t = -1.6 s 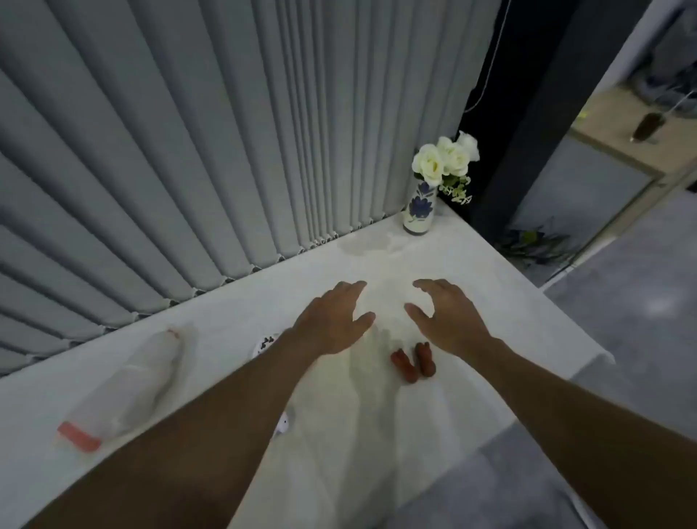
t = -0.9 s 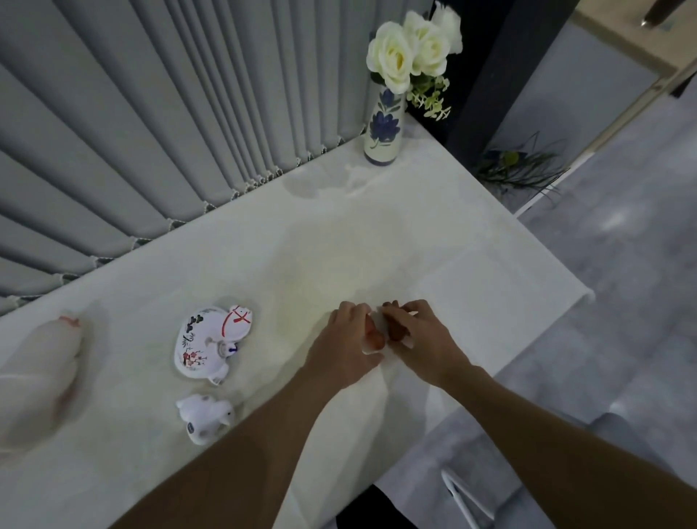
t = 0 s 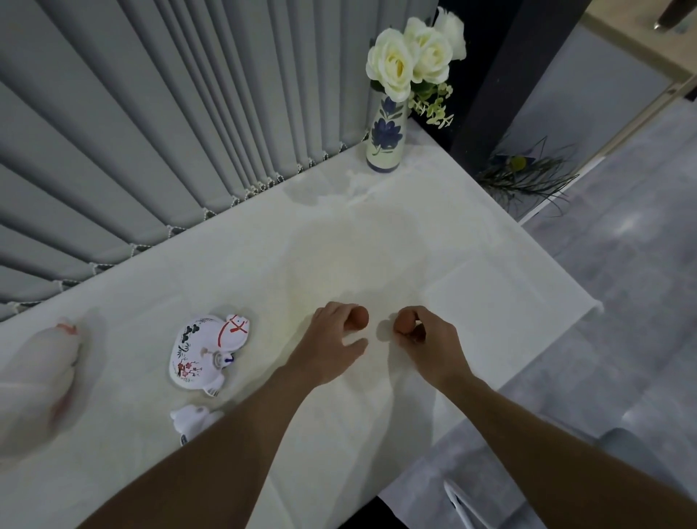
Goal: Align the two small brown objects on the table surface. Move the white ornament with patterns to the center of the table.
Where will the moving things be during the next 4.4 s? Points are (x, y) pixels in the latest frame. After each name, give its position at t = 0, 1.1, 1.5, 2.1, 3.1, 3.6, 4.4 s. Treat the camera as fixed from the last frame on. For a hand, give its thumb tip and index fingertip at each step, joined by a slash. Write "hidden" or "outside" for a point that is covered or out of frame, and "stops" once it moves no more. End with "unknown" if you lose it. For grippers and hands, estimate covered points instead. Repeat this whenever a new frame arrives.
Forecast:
white ornament with red and blue patterns: (207, 351) (207, 351) (200, 343) (199, 324) (214, 327) stops
small white animal ornament: (194, 421) (194, 421) (194, 421) (194, 421) (197, 433) (167, 433) (162, 442)
large white doll ornament with pink flowers: (35, 388) (35, 388) (35, 388) (35, 388) (35, 388) (35, 388) (55, 377)
left hand: (366, 338)/(362, 321) (229, 360)/(212, 318) (232, 379)/(201, 322) (223, 309)/(186, 305) (209, 450)/(201, 420) (187, 441)/(169, 424) (25, 429)/outside
right hand: (401, 336)/(404, 335) (267, 379)/(267, 339) (268, 404)/(279, 350) (269, 402)/(279, 349) (246, 404)/(261, 354) (248, 405)/(260, 356) (132, 424)/(142, 402)

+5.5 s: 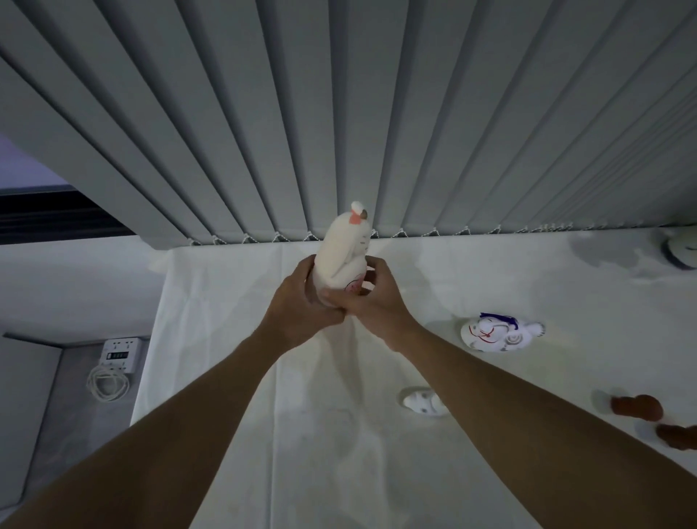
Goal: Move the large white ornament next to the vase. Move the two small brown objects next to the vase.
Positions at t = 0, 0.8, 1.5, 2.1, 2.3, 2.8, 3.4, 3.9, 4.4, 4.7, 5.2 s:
small brown figurine: (637, 407) (637, 407) (637, 407) (637, 407) (637, 407) (637, 407) (637, 407) (637, 407) (647, 394) (664, 347) (675, 300)
small brown figurine: (677, 436) (677, 436) (677, 436) (677, 436) (677, 436) (677, 436) (677, 436) (677, 436) (688, 423) outside outside
large white doll ornament with pink flowers: (342, 256) (334, 282) (387, 255) (630, 236) (662, 239) (687, 231) stops
left hand: (349, 310)/(333, 260) (341, 332)/(329, 277) (383, 310)/(386, 255) (611, 288)/(620, 243) (639, 287)/(642, 245) (668, 278)/(656, 235) (653, 286)/(623, 231) (655, 427)/(659, 392) (643, 402)/(653, 401) (648, 354)/(678, 358) (661, 309)/(685, 309)
right hand: (323, 296)/(352, 265) (340, 327)/(354, 271) (382, 306)/(393, 252) (602, 284)/(620, 249) (638, 285)/(654, 252) (658, 271)/(674, 245) (685, 294)/outside (693, 409)/(690, 383) (682, 434)/(685, 428) (694, 386)/outside outside

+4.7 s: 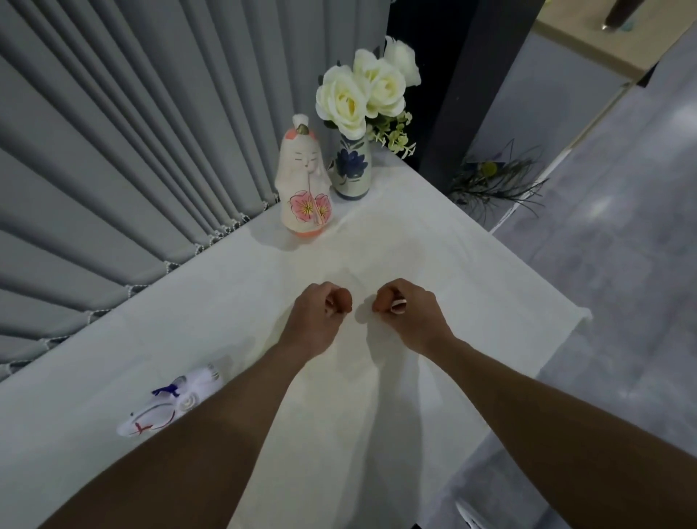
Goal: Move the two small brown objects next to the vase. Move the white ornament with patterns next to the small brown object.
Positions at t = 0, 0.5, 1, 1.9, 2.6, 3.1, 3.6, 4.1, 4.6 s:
small brown figurine: (341, 301) (344, 242) stops
small brown figurine: (383, 300) (371, 232) (371, 237) stops
white ornament with red and blue patterns: (171, 402) (171, 402) (171, 402) hidden (201, 387) (277, 311) (318, 265) stops
left hand: (337, 313)/(348, 308) (342, 255)/(351, 248) (341, 251)/(346, 242) (295, 307)/(283, 286) (203, 410)/(183, 371) (283, 334)/(269, 304) (326, 286)/(311, 253) (332, 283)/(315, 251) (331, 286)/(309, 235)
right hand: (388, 314)/(383, 309) (378, 246)/(370, 241) (379, 250)/(370, 245) (335, 312)/(367, 282) (302, 381)/(328, 335) (344, 332)/(371, 293) (361, 308)/(388, 273) stops

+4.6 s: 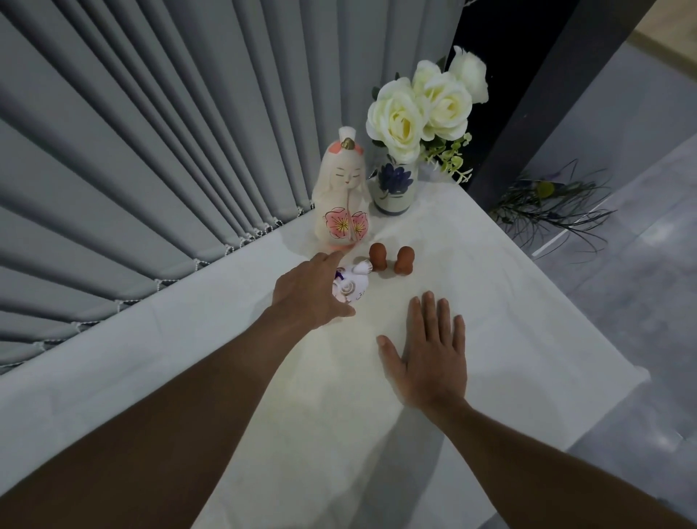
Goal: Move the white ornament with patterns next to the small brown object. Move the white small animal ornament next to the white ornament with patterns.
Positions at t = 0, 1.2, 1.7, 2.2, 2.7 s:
white ornament with red and blue patterns: (350, 284) (335, 290) stops
small white animal ornament: hidden outside (197, 407) (258, 304) (275, 294)
left hand: (358, 309)/(341, 251) outside/(133, 522) (195, 420)/(203, 398) (249, 314)/(265, 300) (254, 296)/(281, 293)
right hand: (385, 335)/(418, 299) (227, 448)/(257, 388) (295, 395)/(334, 348) (318, 357)/(363, 320) (321, 354)/(364, 319)

